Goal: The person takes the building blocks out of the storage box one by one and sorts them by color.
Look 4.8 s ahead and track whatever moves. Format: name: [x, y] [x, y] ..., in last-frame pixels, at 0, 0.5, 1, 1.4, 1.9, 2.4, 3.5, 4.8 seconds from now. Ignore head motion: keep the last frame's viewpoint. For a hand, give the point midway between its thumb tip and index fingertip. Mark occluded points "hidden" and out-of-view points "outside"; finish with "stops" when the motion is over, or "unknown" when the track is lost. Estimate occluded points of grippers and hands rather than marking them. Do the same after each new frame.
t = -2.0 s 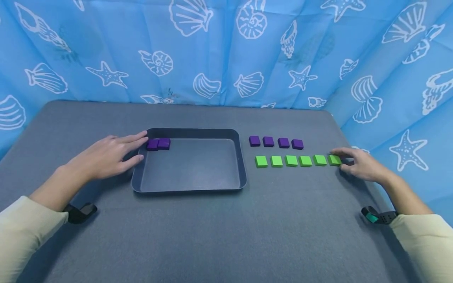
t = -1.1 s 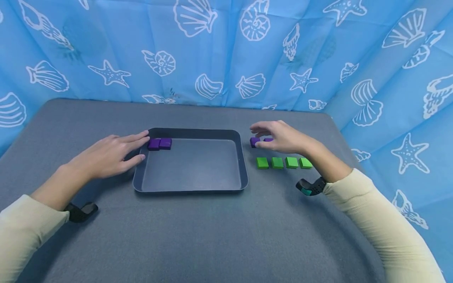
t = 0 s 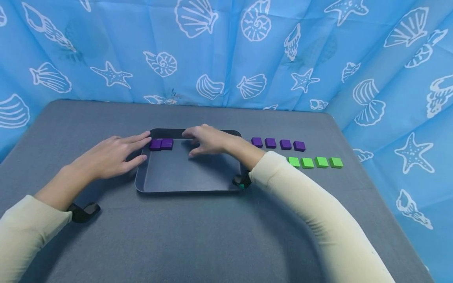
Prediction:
purple block: [167, 144] [167, 144] [167, 145] [170, 146] [193, 154] [227, 146] [299, 137] [314, 148]
right hand: [190, 145] [177, 145] [171, 142] [175, 142] [196, 150] [231, 144] [305, 137] [313, 137]

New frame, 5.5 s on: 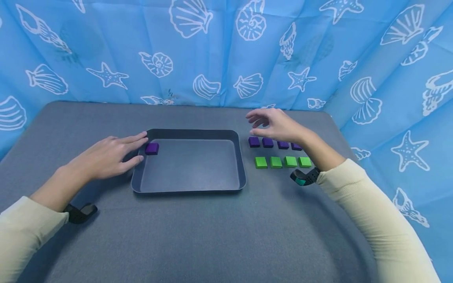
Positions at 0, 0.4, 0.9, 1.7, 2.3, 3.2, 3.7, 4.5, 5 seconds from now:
purple block: [152, 148] [152, 148] [152, 148] [152, 148] [151, 148] [176, 154] [206, 152] [268, 134] [304, 133]
right hand: [253, 126] [217, 129] [184, 140] [160, 145] [157, 145] [181, 148] [211, 149] [277, 131] [311, 132]

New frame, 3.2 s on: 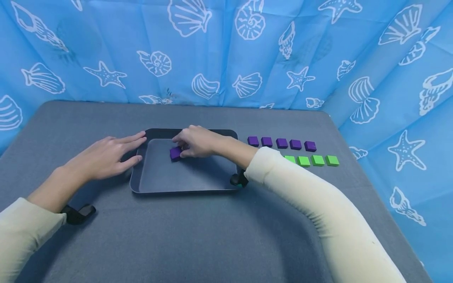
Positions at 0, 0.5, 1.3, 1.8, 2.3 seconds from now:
purple block: [176, 153] [205, 152] [268, 134] [303, 132] [324, 141]
right hand: [180, 148] [210, 149] [276, 130] [310, 131] [331, 138]

